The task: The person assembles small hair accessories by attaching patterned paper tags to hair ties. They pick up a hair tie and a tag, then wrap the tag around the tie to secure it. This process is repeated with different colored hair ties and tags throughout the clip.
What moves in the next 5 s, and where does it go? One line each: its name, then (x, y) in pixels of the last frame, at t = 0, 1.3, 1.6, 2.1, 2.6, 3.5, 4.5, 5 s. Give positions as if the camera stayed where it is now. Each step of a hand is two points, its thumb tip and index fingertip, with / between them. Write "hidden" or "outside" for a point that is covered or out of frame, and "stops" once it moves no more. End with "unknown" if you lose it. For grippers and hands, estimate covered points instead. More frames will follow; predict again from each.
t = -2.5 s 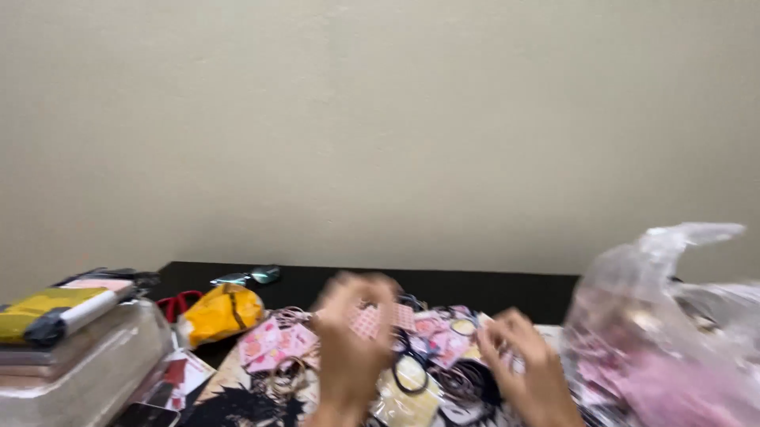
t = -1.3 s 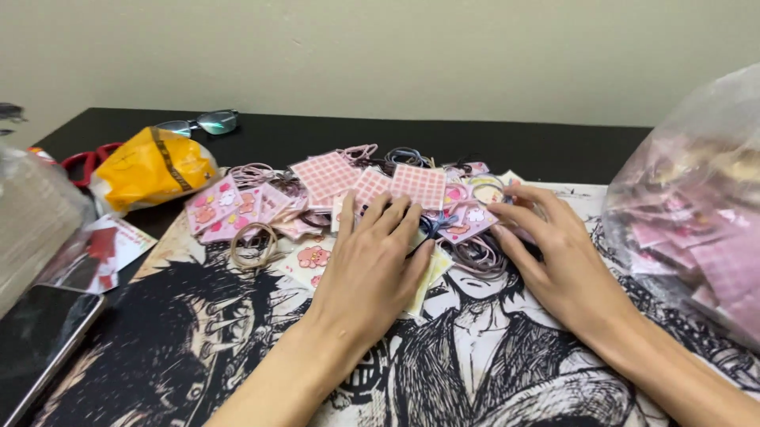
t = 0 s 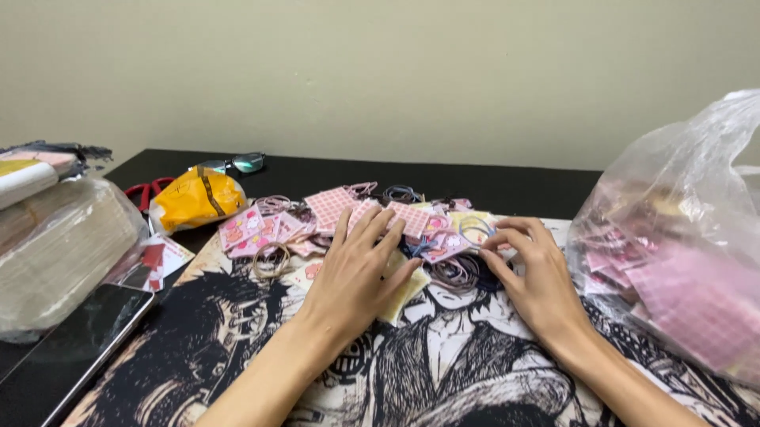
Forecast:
yellow gingham packet with cartoon front: hidden (375, 226) (385, 238) (392, 222) (417, 233) (429, 249) (450, 255) (449, 266)
light blue hair ties: (475, 229) (470, 241) (453, 260) (465, 264) (463, 282) (464, 279) (469, 282) (479, 274)
left hand: (419, 264)/(403, 225) (375, 241)/(377, 180) (395, 246)/(393, 226) (405, 225)/(380, 272) (417, 240)/(407, 216) (444, 265)/(448, 247) (449, 278)/(463, 263) (441, 276)/(454, 265)
right hand: (483, 255)/(485, 253) (490, 235)/(492, 235) (461, 268)/(465, 243) (460, 261)/(467, 232) (456, 269)/(451, 252) (455, 266)/(447, 250) (456, 275)/(453, 255) (462, 265)/(462, 246)

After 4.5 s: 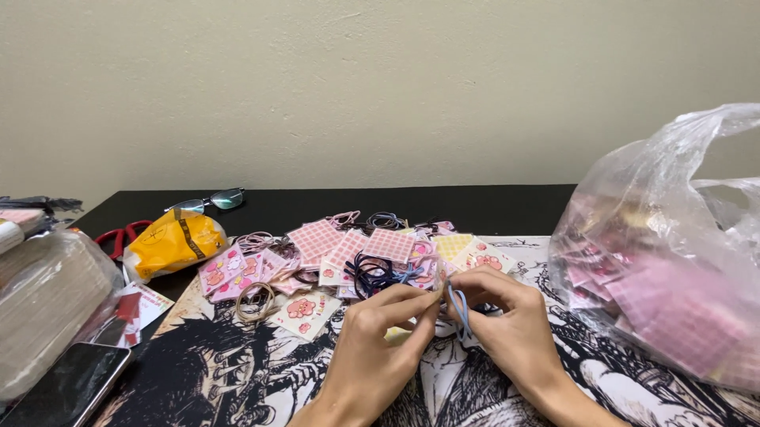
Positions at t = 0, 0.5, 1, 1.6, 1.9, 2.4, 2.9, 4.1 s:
yellow gingham packet with cartoon front: (437, 288) (437, 299) (425, 289) (393, 302) (387, 300) (391, 299) (409, 305) (402, 303)
light blue hair ties: (458, 311) (467, 303) (468, 300) (458, 309) (453, 310) (447, 319) (451, 312) (444, 298)
left hand: (438, 313)/(451, 297) (430, 312)/(442, 299) (408, 294)/(423, 286) (420, 295)/(430, 282) (420, 293)/(419, 279) (426, 295)/(424, 277) (440, 308)/(431, 277) (437, 309)/(435, 279)
right hand: (445, 307)/(440, 286) (450, 296)/(448, 276) (451, 292)/(452, 272) (439, 306)/(436, 286) (439, 304)/(432, 282) (438, 308)/(431, 296) (444, 299)/(437, 285) (430, 305)/(413, 298)

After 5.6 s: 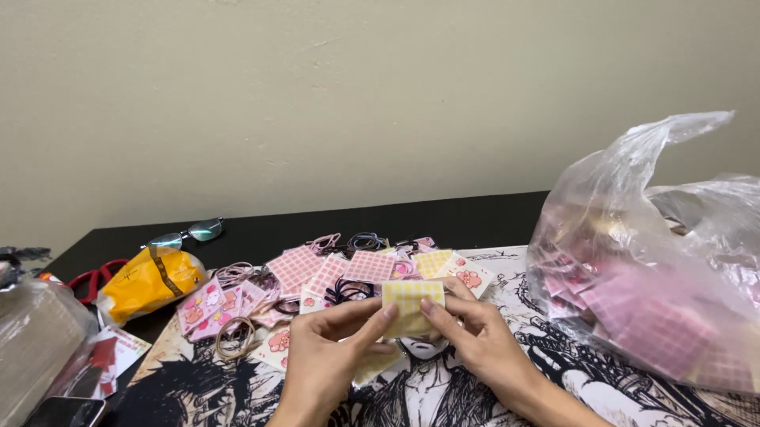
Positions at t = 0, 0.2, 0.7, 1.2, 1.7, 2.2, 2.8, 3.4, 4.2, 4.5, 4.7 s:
yellow gingham packet with cartoon front: (413, 306) (420, 311) (410, 299) (422, 328) (415, 321) (421, 326) (421, 327) (419, 326) (415, 320) (410, 326) (405, 337)
left hand: (396, 315)/(395, 300) (397, 322)/(397, 304) (383, 311)/(386, 301) (418, 344)/(419, 334) (402, 315)/(412, 321) (408, 324)/(415, 316) (407, 329)/(410, 313) (407, 329)/(409, 313) (404, 324)/(406, 309) (408, 324)/(411, 308) (409, 323)/(410, 319)
right hand: (421, 311)/(417, 332) (415, 321)/(397, 317) (425, 313)/(420, 290) (430, 308)/(427, 284) (435, 298)/(420, 299) (428, 307)/(412, 297) (426, 306)/(409, 302) (420, 310)/(403, 304) (429, 305)/(417, 301) (425, 309)/(416, 311) (419, 316)/(410, 322)

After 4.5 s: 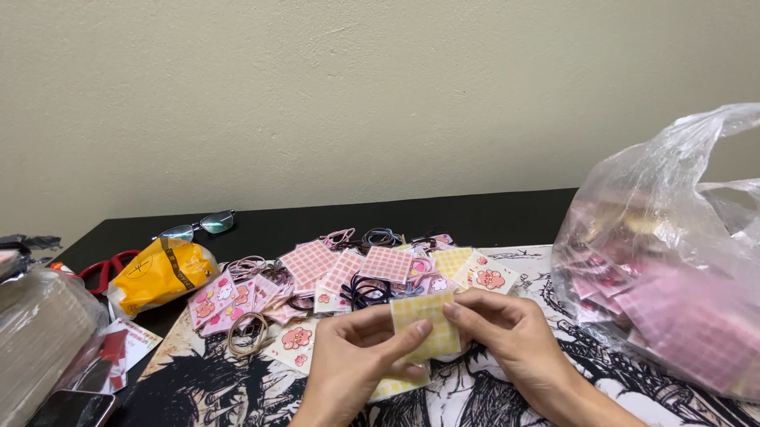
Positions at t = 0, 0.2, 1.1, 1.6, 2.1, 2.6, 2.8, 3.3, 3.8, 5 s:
yellow gingham packet with cartoon front: (425, 326) (419, 337) (425, 322) (430, 313) (446, 302) (551, 276) (697, 247) (623, 211) stops
left hand: (432, 327)/(433, 309) (432, 326)/(432, 322) (416, 314)/(427, 320) (409, 309)/(423, 306) (415, 306)/(418, 282) (457, 284)/(445, 239) (535, 230)/(520, 185) (570, 242)/(552, 191) (425, 331)/(399, 270) (443, 369)/(436, 306)
right hand: (447, 311)/(437, 312) (441, 318)/(431, 324) (454, 303)/(443, 305) (458, 296)/(447, 284) (485, 279)/(457, 284) (599, 207)/(577, 253) outside/(759, 220) (685, 181)/(662, 156) (468, 302)/(464, 265) (457, 303)/(455, 296)

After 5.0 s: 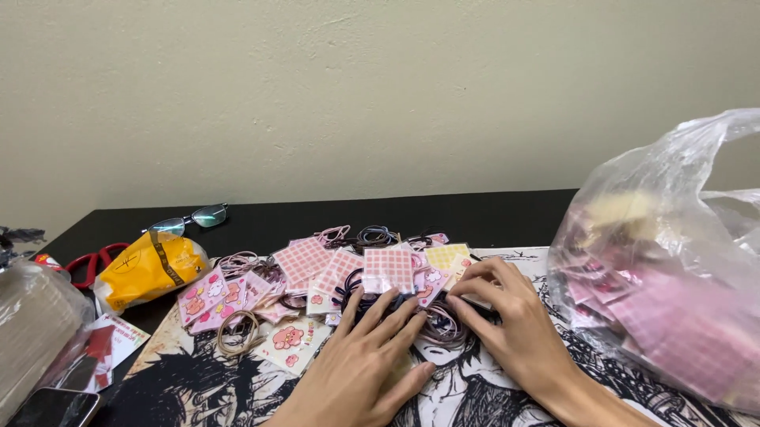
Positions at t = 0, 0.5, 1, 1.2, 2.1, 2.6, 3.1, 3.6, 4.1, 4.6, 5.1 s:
pink gingham packet with cartoon front: (426, 286) (426, 286) (422, 317) (412, 306) (418, 319) (413, 337) (426, 337) (410, 302) (409, 289) (413, 288) (393, 305)
pale pink hair ties: (441, 327) (437, 335) (454, 299) (451, 292) (460, 328) (449, 336) (439, 333) (435, 320) (436, 324) (432, 319) (477, 286)
left hand: (434, 373)/(430, 308) (427, 357)/(426, 323) (405, 344)/(409, 336) (399, 324)/(399, 308) (428, 336)/(420, 305) (428, 342)/(426, 337) (428, 354)/(421, 355) (411, 332)/(408, 322) (403, 322)/(398, 305) (402, 311)/(409, 293) (395, 315)/(387, 278)
right hand: (451, 305)/(449, 298) (442, 327)/(446, 321) (469, 289)/(464, 282) (472, 290)/(465, 277) (459, 310)/(445, 292) (438, 325)/(434, 302) (439, 316)/(438, 315) (449, 305)/(444, 300) (443, 323)/(439, 322) (442, 312)/(427, 293) (492, 275)/(475, 275)

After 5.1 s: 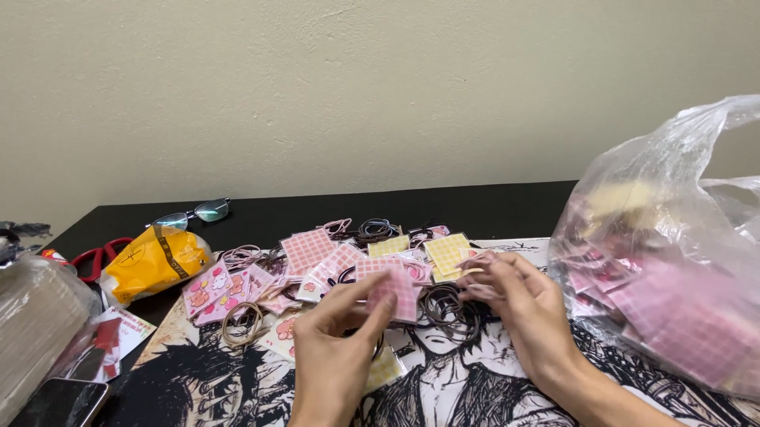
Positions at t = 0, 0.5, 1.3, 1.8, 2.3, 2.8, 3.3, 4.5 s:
pink gingham packet with cartoon front: (391, 293) (377, 278) (387, 282) (381, 277) (403, 283) (387, 282) (386, 285) (413, 277)
pale pink hair ties: (475, 275) (492, 267) (441, 299) (426, 283) (436, 289) (436, 294) (437, 288) (449, 281)
left hand: (393, 304)/(386, 269) (375, 292)/(345, 251) (392, 304)/(385, 281) (398, 292)/(398, 277) (408, 304)/(417, 295) (406, 298)/(401, 269) (403, 297)/(402, 275) (407, 313)/(412, 291)
right hand: (490, 264)/(473, 264) (473, 272)/(472, 257) (414, 313)/(406, 293) (403, 295)/(399, 271) (402, 294)/(405, 291) (401, 296)/(402, 290) (405, 297)/(400, 282) (420, 283)/(416, 278)

